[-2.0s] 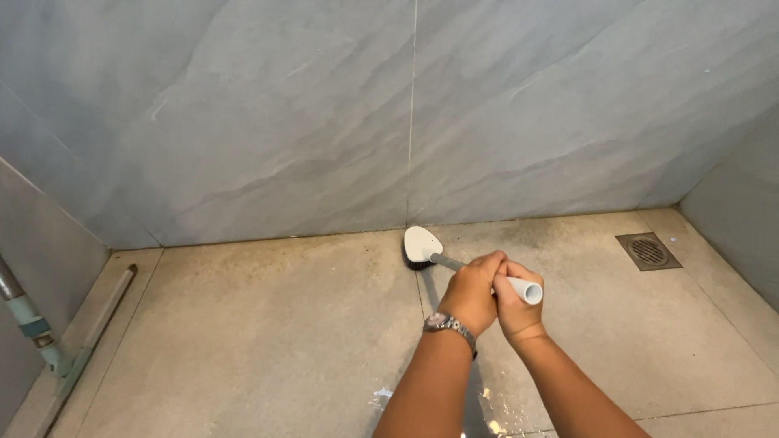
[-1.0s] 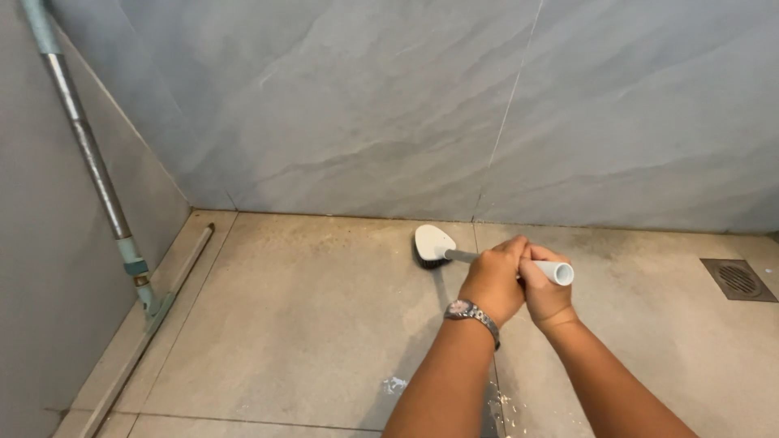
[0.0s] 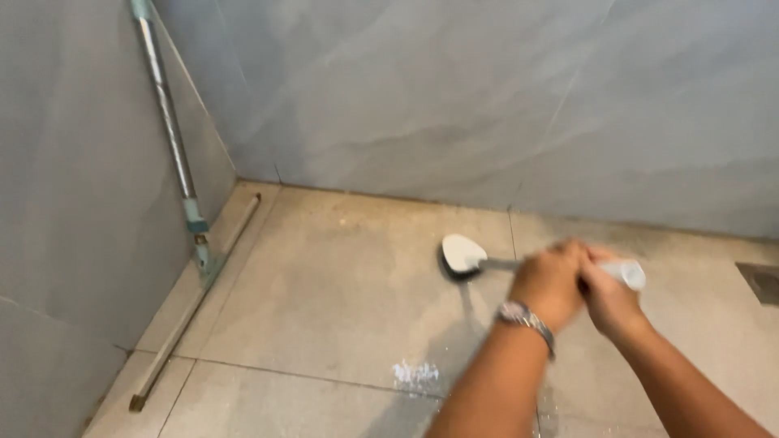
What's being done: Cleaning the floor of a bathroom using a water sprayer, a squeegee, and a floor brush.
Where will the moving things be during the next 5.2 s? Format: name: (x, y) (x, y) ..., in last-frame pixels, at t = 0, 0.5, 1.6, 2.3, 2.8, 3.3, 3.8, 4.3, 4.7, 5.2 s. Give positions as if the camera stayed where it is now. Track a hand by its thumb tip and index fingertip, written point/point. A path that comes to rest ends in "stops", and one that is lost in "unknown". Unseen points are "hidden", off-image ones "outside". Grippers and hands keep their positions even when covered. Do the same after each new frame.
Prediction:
white long-handled floor brush: (502, 264) (442, 226) (522, 245) (364, 203) (448, 225) (336, 208) (449, 226) (326, 217) (440, 236) (640, 284)
left hand: (580, 274)/(577, 258) (495, 234)/(494, 213) (476, 299)/(469, 292) (355, 273)/(354, 269) (427, 260)/(425, 251) (382, 267)/(380, 259) (428, 267)/(425, 260) (362, 268)/(356, 255) (449, 274)/(445, 249) (685, 338)/(690, 288)
right hand: (577, 263)/(568, 265) (486, 225)/(488, 236) (594, 213)/(603, 236) (405, 183)/(407, 188) (518, 199)/(523, 200) (365, 195)/(368, 206) (500, 208)/(509, 216) (344, 212)/(349, 220) (451, 238)/(462, 249) (659, 292)/(659, 309)

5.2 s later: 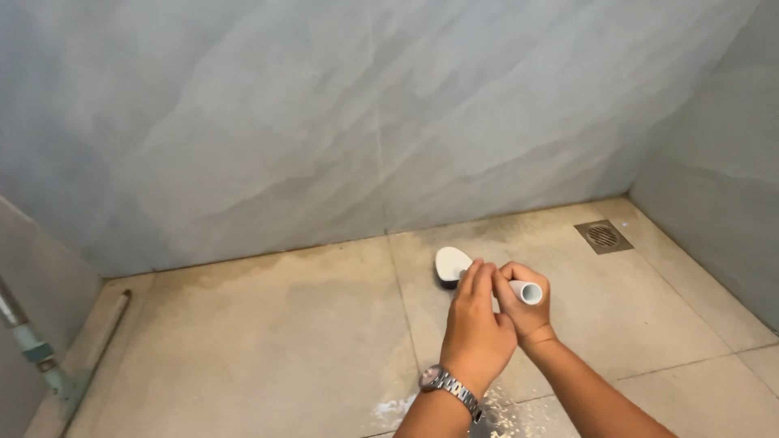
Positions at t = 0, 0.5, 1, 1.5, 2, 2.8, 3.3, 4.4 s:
white long-handled floor brush: (467, 274) (448, 257) (451, 262) (524, 272) (525, 250) (495, 243) (558, 233) (530, 266)
left hand: (496, 313)/(491, 268) (497, 310)/(480, 265) (514, 286)/(495, 258) (593, 307)/(573, 272) (584, 289)/(573, 263) (522, 273)/(512, 267) (620, 269)/(610, 244) (585, 308)/(571, 278)
right hand: (491, 274)/(496, 289) (464, 262)/(469, 276) (468, 277)/(465, 281) (548, 272)/(545, 284) (548, 262)/(543, 263) (524, 248)/(518, 252) (576, 242)/(570, 244) (533, 283)/(534, 284)

